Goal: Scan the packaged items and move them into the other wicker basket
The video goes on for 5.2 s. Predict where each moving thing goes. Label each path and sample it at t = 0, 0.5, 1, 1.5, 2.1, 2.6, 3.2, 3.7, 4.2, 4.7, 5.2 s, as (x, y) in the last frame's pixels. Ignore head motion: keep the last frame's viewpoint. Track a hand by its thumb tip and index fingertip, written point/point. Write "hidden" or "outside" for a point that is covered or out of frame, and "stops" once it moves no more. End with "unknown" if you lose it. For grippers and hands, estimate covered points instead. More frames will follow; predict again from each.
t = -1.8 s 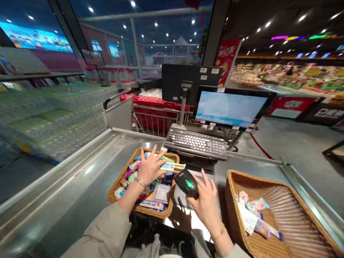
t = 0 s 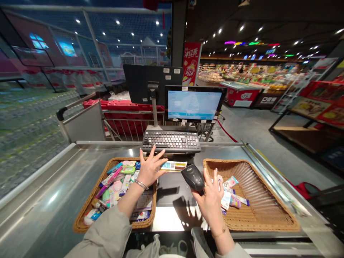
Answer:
black barcode scanner: (193, 178) (205, 180) (218, 182) (234, 186) (255, 196) (260, 197) (213, 177) (182, 174) (166, 178) (161, 182) (161, 182)
flat white, blue and yellow packet: (174, 166) (182, 166) (192, 168) (203, 171) (216, 176) (220, 179) stops
left hand: (167, 170)/(168, 161) (177, 169)/(178, 160) (188, 170)/(190, 161) (200, 171)/(203, 162) (218, 175)/(222, 166) (216, 173)/(220, 158) (171, 171)/(172, 158) (142, 182)/(142, 168) (128, 194)/(130, 179) (127, 210)/(126, 190) (122, 212)/(124, 196)
right hand: (196, 188)/(196, 183) (206, 189)/(207, 182) (218, 190)/(224, 180) (231, 193)/(242, 183) (248, 202)/(257, 197) (254, 202)/(260, 203) (210, 184)/(215, 181) (181, 182)/(184, 178) (167, 186)/(167, 181) (162, 190)/(162, 184) (161, 190)/(162, 184)

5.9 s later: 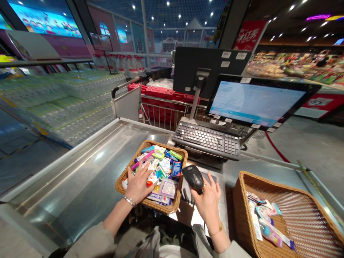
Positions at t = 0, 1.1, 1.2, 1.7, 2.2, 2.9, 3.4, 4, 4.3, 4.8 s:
black barcode scanner: (193, 178) (194, 177) (195, 177) (194, 177) (197, 177) (196, 177) (199, 177) (211, 178) (214, 177) (216, 177)
white and orange candy egg: (151, 181) (158, 164) (159, 163) (159, 163) (160, 165) (162, 169) (166, 167) (184, 160) (191, 159) (198, 158)
left hand: (154, 181)/(154, 173) (155, 162)/(155, 165) (155, 163)/(154, 166) (157, 165)/(163, 154) (155, 171)/(165, 161) (160, 175)/(162, 165) (165, 174)/(164, 164) (183, 166)/(182, 156) (188, 163)/(189, 155) (196, 163)/(196, 154)
right hand: (193, 186)/(193, 180) (194, 185)/(194, 180) (195, 185)/(195, 181) (195, 186)/(195, 181) (197, 186)/(198, 180) (197, 186)/(197, 179) (199, 187)/(200, 180) (211, 188)/(212, 181) (216, 187)/(217, 178) (219, 189)/(217, 180)

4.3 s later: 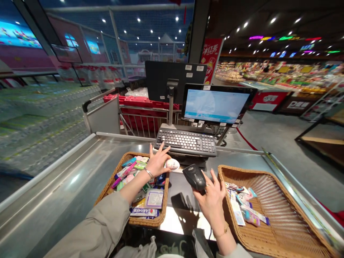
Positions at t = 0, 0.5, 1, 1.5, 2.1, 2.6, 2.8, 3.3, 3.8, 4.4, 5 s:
black barcode scanner: (194, 177) (195, 177) (195, 177) (195, 178) (198, 178) (212, 177) (219, 177) (238, 180) (262, 189) (293, 206) (261, 188)
white and orange candy egg: (172, 164) (179, 162) (182, 162) (182, 162) (183, 162) (193, 163) (197, 164) (211, 166) (225, 172) (249, 185) hidden
left hand: (171, 169)/(171, 161) (178, 167)/(177, 159) (180, 167)/(180, 158) (180, 167)/(180, 158) (182, 167)/(182, 159) (192, 168)/(192, 159) (196, 169)/(196, 160) (210, 172)/(210, 162) (223, 178)/(223, 168) (244, 185)/(251, 173) (215, 176)/(219, 164)
right hand: (196, 187)/(197, 178) (200, 188)/(197, 180) (200, 188)/(197, 181) (200, 189)/(196, 181) (202, 190)/(200, 183) (213, 186)/(212, 178) (219, 186)/(219, 179) (235, 188)/(237, 184) (256, 193)/(258, 194) (284, 207)/(285, 211) (255, 191)/(257, 194)

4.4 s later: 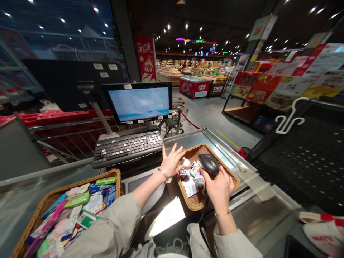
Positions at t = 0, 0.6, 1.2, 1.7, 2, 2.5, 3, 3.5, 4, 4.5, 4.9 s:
black barcode scanner: (209, 165) (190, 163) (156, 170) (133, 185) (125, 195) (122, 202) (124, 202) (127, 196) (130, 192) (132, 188) (130, 187)
clear box with purple label: (97, 234) (97, 234) (97, 234) (97, 234) (97, 234) (97, 234) (98, 234) (85, 221) (94, 199) (99, 187) (100, 183)
left hand: (184, 166)/(185, 153) (159, 170)/(160, 158) (121, 190)/(120, 176) (97, 219)/(96, 201) (96, 241)/(97, 216) (100, 252)/(104, 219) (100, 247)/(103, 217) (87, 234)/(87, 209) (96, 213)/(90, 192) (102, 199)/(95, 181) (103, 194)/(96, 177)
right hand: (204, 169)/(208, 171) (186, 168)/(190, 168) (154, 179)/(156, 175) (134, 195)/(134, 191) (126, 205)/(126, 199) (123, 212)/(122, 206) (125, 211)/(124, 202) (131, 205)/(127, 197) (135, 201)/(132, 194) (135, 198)/(133, 193) (135, 196)/(132, 192)

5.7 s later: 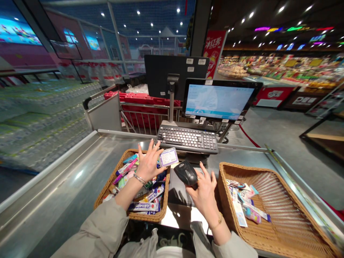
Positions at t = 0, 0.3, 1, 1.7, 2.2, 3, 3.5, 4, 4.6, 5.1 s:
black barcode scanner: (186, 173) (186, 173) (190, 170) (222, 173) (250, 183) (284, 199) (238, 176) (193, 174) (169, 181) (166, 181)
clear box with purple label: (169, 157) (170, 157) (172, 157) (197, 160) (216, 169) (239, 196) stops
right hand: (190, 185)/(186, 177) (190, 184)/(186, 177) (192, 180)/(190, 175) (221, 180)/(221, 177) (246, 188)/(249, 188) (276, 201)/(275, 206) (235, 181)/(234, 184) (193, 181)/(193, 176) (170, 189)/(170, 183) (167, 189)/(167, 182)

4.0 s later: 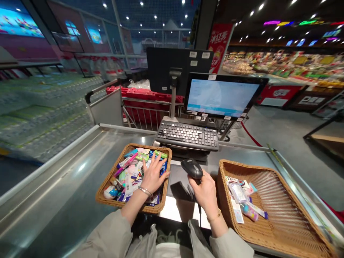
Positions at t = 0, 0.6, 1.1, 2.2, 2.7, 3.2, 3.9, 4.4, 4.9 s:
black barcode scanner: (192, 169) (168, 176) (165, 175) (172, 174) (173, 173) (173, 173) (172, 174) (172, 173) (182, 172)
white and blue candy stick pack: (138, 170) (138, 170) (136, 170) (146, 171) (153, 163) (157, 159) (157, 159) (157, 159) (168, 156)
left hand: (167, 172)/(167, 160) (139, 179)/(140, 166) (139, 177)/(137, 170) (139, 176)/(140, 173) (143, 169)/(143, 166) (148, 165)/(147, 163) (147, 165)/(147, 163) (148, 165)/(147, 163) (157, 162)/(157, 160)
right hand: (192, 176)/(192, 172) (169, 183)/(169, 177) (166, 183)/(167, 177) (174, 182)/(173, 176) (176, 182)/(174, 175) (176, 183)/(173, 176) (175, 184)/(172, 178) (176, 184)/(173, 178) (185, 182)/(183, 173)

